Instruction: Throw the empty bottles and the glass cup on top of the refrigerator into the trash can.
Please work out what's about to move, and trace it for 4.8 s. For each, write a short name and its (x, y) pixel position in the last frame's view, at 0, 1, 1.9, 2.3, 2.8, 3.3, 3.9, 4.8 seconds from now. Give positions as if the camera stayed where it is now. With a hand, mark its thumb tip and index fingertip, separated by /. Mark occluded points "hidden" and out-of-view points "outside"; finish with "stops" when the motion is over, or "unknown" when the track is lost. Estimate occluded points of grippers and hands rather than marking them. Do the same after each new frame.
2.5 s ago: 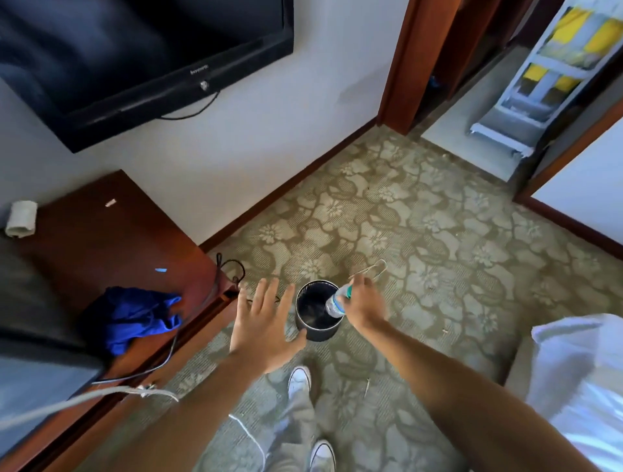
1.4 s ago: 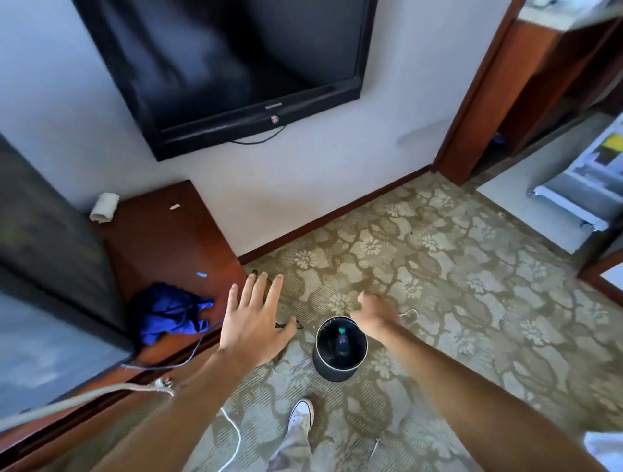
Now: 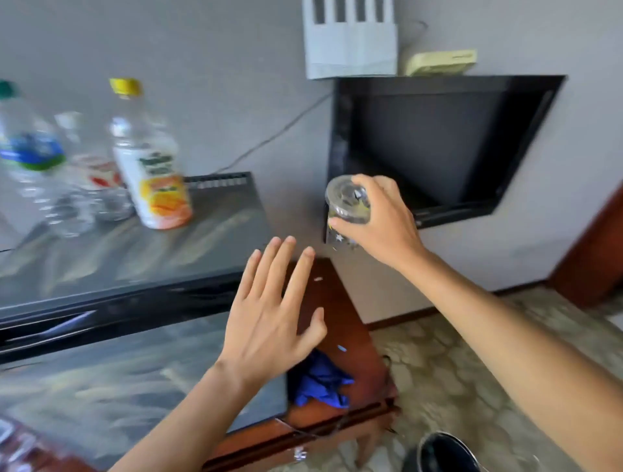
clear glass cup: (347, 208) outside outside outside outside outside hidden hidden
juice bottle with yellow cap: (149, 164) (149, 164) (149, 164) (137, 172) (373, 189) (530, 405) (456, 462) (456, 462)
left hand: (316, 307)/(304, 252) (484, 418)/(461, 368) (214, 319)/(163, 271) (102, 306)/(30, 253) (374, 271)/(349, 212) (557, 393)/(533, 335) (516, 386)/(486, 336) (113, 287)/(42, 226)
right hand: (332, 223)/(350, 182) (565, 471)/(557, 433) (172, 219)/(165, 160) (77, 142)/(90, 90) (367, 173)/(380, 146) (548, 385)/(561, 366) (551, 413)/(543, 392) (91, 197)/(79, 149)

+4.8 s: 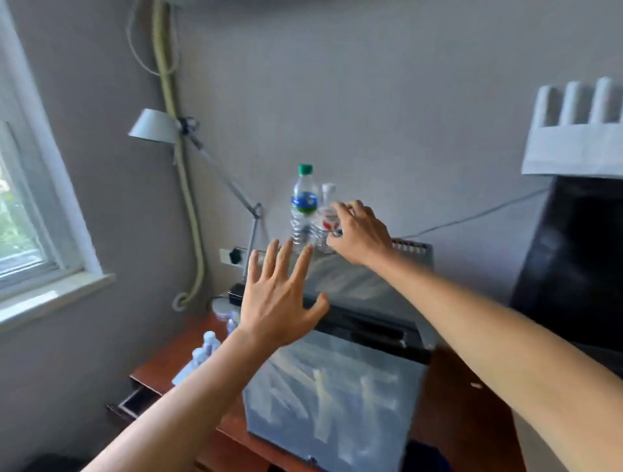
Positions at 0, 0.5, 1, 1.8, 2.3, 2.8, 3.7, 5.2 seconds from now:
green-capped water bottle with blue label: (304, 206) (304, 213) (485, 207) outside outside stops
small bottle with red and white label: (327, 220) (327, 220) (327, 220) hidden hidden hidden (328, 225) outside
left hand: (324, 293)/(307, 245) (261, 273)/(246, 237) (452, 314)/(443, 259) outside outside outside/(597, 463) (284, 280)/(273, 244) outside
right hand: (330, 236)/(334, 208) (291, 173)/(298, 173) (502, 163)/(511, 163) outside outside outside (317, 200)/(327, 189) outside

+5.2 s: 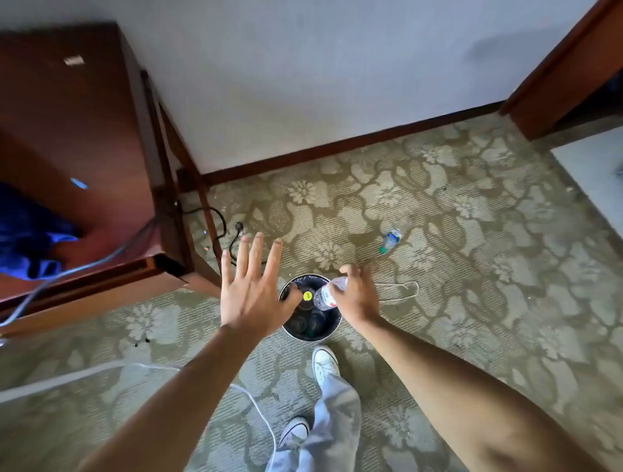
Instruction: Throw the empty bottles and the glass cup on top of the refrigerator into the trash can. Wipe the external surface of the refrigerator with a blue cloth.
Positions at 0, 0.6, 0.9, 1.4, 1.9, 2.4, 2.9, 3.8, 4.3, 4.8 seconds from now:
green-capped water bottle with blue label: (391, 239) (391, 239) (391, 239) (391, 234) (337, 244) (319, 298) (365, 366) hidden hidden hidden
blue cloth: (29, 238) (29, 238) (29, 238) (29, 238) (29, 238) (29, 238) (29, 238) (29, 238) outside (29, 217)
left hand: (299, 287)/(276, 242) (343, 265)/(318, 238) (342, 246)/(320, 223) (339, 257)/(316, 236) (333, 283)/(291, 271) (318, 314)/(269, 296) (170, 322)/(5, 288) outside unknown
right hand: (330, 287)/(342, 273) (366, 268)/(373, 253) (385, 256)/(387, 242) (391, 254)/(382, 246) (341, 242)/(342, 232) (327, 283)/(327, 260) (242, 296)/(211, 230) outside outside outside

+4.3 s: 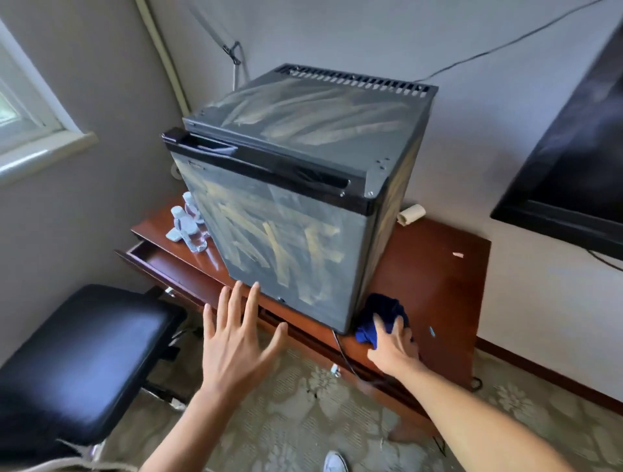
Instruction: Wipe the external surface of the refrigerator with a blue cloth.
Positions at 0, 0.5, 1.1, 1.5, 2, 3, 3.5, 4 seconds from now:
blue cloth: (381, 319) (397, 329) (475, 162) (393, 163) (389, 134) (364, 146) (361, 153) (418, 100)
left hand: (282, 322)/(254, 283) (259, 251)/(235, 207) (312, 168)/(307, 163) (305, 151)/(284, 166) (302, 159)/(278, 162) (296, 154)/(272, 153) (281, 151)/(257, 154) (282, 149)/(258, 142)
right hand: (369, 349)/(377, 314) (402, 329)/(404, 308) (453, 139)/(484, 115) (396, 153)/(387, 100) (356, 118)/(375, 123) (331, 132)/(348, 132) (329, 120)/(346, 130) (398, 74)/(405, 78)

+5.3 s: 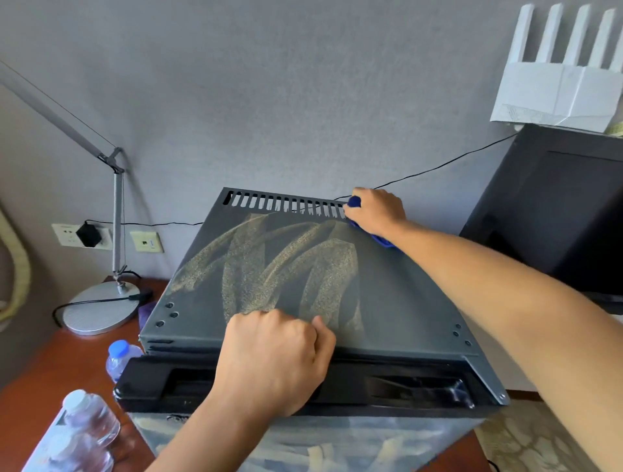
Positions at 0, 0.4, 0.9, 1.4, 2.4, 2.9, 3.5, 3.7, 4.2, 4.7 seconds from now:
blue cloth: (370, 224) (382, 245) (434, 370) (365, 237) (412, 349) (360, 247) (382, 263) (396, 305) (387, 308) (334, 230)
left hand: (311, 319)/(278, 361) (314, 319)/(279, 355) (280, 339)/(246, 351) (279, 346)/(251, 361) (278, 351)/(244, 366) (280, 351)/(249, 358) (288, 333)/(246, 350) (282, 337)/(250, 351) (275, 333)/(239, 356) (264, 330)/(227, 354)
right hand: (349, 208)/(361, 211) (350, 226)/(364, 228) (352, 331)/(394, 340) (335, 212)/(357, 219) (332, 320)/(367, 325) (329, 218)/(342, 222) (321, 241)/(339, 244) (320, 281)/(346, 285) (301, 272)/(327, 276) (311, 209)/(322, 209)

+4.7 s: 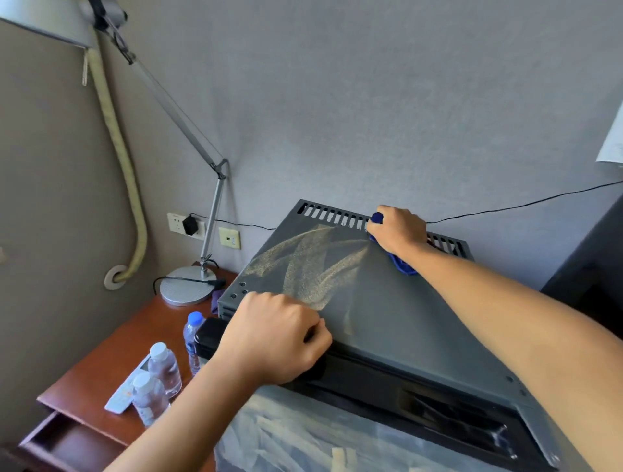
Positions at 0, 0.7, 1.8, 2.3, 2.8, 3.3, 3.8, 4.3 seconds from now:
blue cloth: (394, 251) (456, 318) (417, 287) (404, 285) (345, 229) (434, 298) (338, 269) (338, 248)
left hand: (313, 322)/(279, 332) (310, 317)/(288, 338) (312, 319)/(291, 337) (311, 341)/(297, 345) (307, 340)/(292, 343) (286, 312)/(264, 322) (266, 303)/(239, 312) (245, 271)/(233, 265)
right hand: (375, 228)/(385, 229) (333, 313)/(362, 310) (312, 275)/(328, 270) (310, 281)/(335, 272) (320, 207)/(331, 208) (300, 335)/(327, 316) (273, 246)/(294, 243) (236, 247)/(251, 244)

